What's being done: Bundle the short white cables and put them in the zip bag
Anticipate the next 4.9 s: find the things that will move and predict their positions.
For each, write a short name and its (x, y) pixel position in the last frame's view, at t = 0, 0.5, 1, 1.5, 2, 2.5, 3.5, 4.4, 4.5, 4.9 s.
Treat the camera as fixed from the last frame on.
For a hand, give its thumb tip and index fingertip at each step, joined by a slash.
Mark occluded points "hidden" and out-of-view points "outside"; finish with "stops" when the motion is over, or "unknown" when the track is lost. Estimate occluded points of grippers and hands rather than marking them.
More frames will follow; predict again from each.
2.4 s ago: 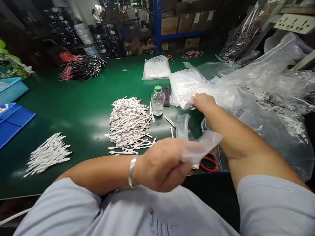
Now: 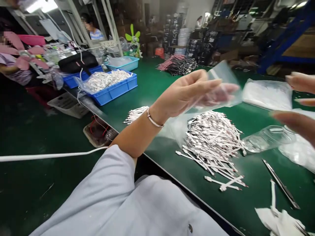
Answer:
clear zip bag: (199, 105) (124, 119) (91, 127) (99, 151) (104, 152) (102, 144) (104, 140) (89, 136) (91, 137) (93, 152)
left hand: (213, 82)/(202, 91) (104, 136)/(120, 109) (94, 145)/(94, 153) (110, 150)/(103, 153) (103, 141)/(102, 151) (105, 139)/(104, 146) (86, 145)/(84, 152) (96, 144)/(101, 143) (100, 149)/(105, 147) (83, 145)/(84, 150)

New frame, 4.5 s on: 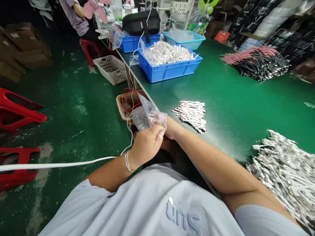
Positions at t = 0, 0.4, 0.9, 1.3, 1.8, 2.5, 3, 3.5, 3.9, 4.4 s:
clear zip bag: (149, 115) (142, 130) (159, 148) (180, 145) (181, 143) (168, 144) (178, 140) (180, 145) (183, 134) (185, 134)
bundle of short white cables: (191, 114) (191, 114) (191, 110) (193, 110) (211, 106) (189, 111) (215, 115) (213, 118) (211, 120) (224, 118)
left hand: (159, 132)/(162, 132) (136, 118)/(133, 123) (167, 145)/(165, 130) (197, 126)/(194, 121) (203, 123)/(194, 109) (191, 127)/(183, 119) (206, 130)/(202, 123) (209, 137)/(207, 127) (218, 102)/(217, 101) (221, 108)/(219, 111)
right hand: (147, 119)/(148, 122) (175, 136)/(170, 119) (188, 122)/(189, 97) (191, 116)/(192, 109) (201, 107)/(202, 104) (184, 115)/(186, 111) (206, 110)/(208, 109) (206, 113)/(204, 113) (201, 119)/(206, 119) (215, 114)/(212, 110)

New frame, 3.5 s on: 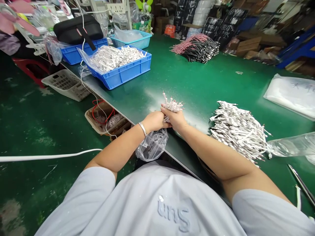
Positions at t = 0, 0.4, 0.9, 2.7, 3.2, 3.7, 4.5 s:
clear zip bag: (152, 145) (148, 135) (149, 134) (199, 130) (198, 133) (164, 108) (164, 105)
bundle of short white cables: (170, 110) (169, 113) (175, 109) (174, 106) (172, 101) (170, 87) (162, 89)
left hand: (172, 128)/(170, 120) (164, 97)/(165, 96) (168, 102)/(169, 104) (185, 109)/(177, 93) (180, 106)/(178, 102) (174, 95)/(171, 86) (170, 104)/(167, 98)
right hand: (161, 108)/(162, 108) (160, 115)/(165, 113) (165, 108)/(165, 105) (163, 96)/(162, 94) (158, 114)/(157, 104) (159, 151)/(155, 140) (184, 109)/(184, 109)

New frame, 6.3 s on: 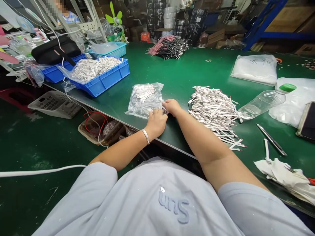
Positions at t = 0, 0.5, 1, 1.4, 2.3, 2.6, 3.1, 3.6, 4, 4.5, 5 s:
clear zip bag: (146, 101) (145, 104) (144, 108) (148, 107) (147, 103) (142, 99) (140, 100) stops
short white cable: hidden hidden hidden hidden hidden hidden (224, 146) (224, 146) (217, 146) (221, 151) (214, 139)
short white cable: hidden hidden hidden hidden hidden hidden (236, 146) (235, 145) (225, 152) (238, 160) (231, 151)
left hand: (165, 120)/(164, 121) (146, 117)/(145, 118) (157, 132)/(153, 130) (147, 105)/(145, 101) (149, 95)/(145, 94) (166, 93)/(163, 93) (195, 123)/(193, 122) (196, 134)/(194, 133) (213, 148)/(215, 144) (210, 147)/(209, 145) (209, 140)/(204, 140)
right hand: (162, 104)/(163, 108) (158, 102)/(163, 99) (157, 128)/(155, 120) (159, 132)/(158, 124) (160, 134)/(158, 126) (213, 181)/(190, 172) unknown

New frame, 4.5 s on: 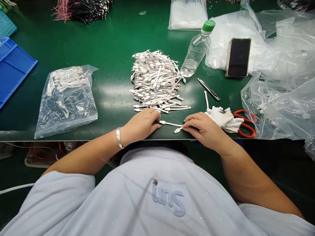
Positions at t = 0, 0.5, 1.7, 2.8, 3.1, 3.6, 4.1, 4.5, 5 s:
short white cable: (171, 123) (159, 116) (156, 126) (153, 128) stops
short white cable: (183, 127) (176, 121) (179, 116) (151, 126) stops
short white cable: hidden hidden (148, 112) (141, 114) (148, 114) (154, 114) (154, 122) stops
left hand: (160, 124)/(160, 122) (154, 120)/(150, 122) (147, 127)/(148, 125) (138, 117)/(136, 115) (138, 115)/(138, 118) (147, 115)/(148, 115) (145, 116)/(143, 120) (141, 112)/(140, 111) (144, 112)/(143, 114)
right hand: (184, 127)/(182, 130) (178, 120)/(176, 122) (181, 116)/(185, 117) (161, 123)/(162, 125) (161, 121)/(159, 121) (167, 117)/(164, 116) (165, 119)/(169, 124) (166, 111)/(164, 106) (165, 109)/(163, 110)

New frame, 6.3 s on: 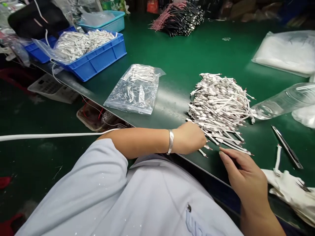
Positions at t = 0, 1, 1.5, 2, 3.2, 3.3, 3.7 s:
clear zip bag: (136, 88) (136, 89) (137, 89) (139, 85) (145, 86) stops
left hand: (197, 140)/(192, 145) (130, 107)/(134, 107) (142, 93)/(141, 90) (143, 94)/(145, 93) (219, 110)/(227, 101) (218, 110)/(225, 104) (207, 107)/(207, 109)
right hand: (222, 155)/(219, 150) (132, 122)/(135, 111) (134, 126)/(136, 114) (155, 146)/(153, 133) (216, 151)/(215, 143) (216, 149)/(215, 142) (213, 144)/(211, 138)

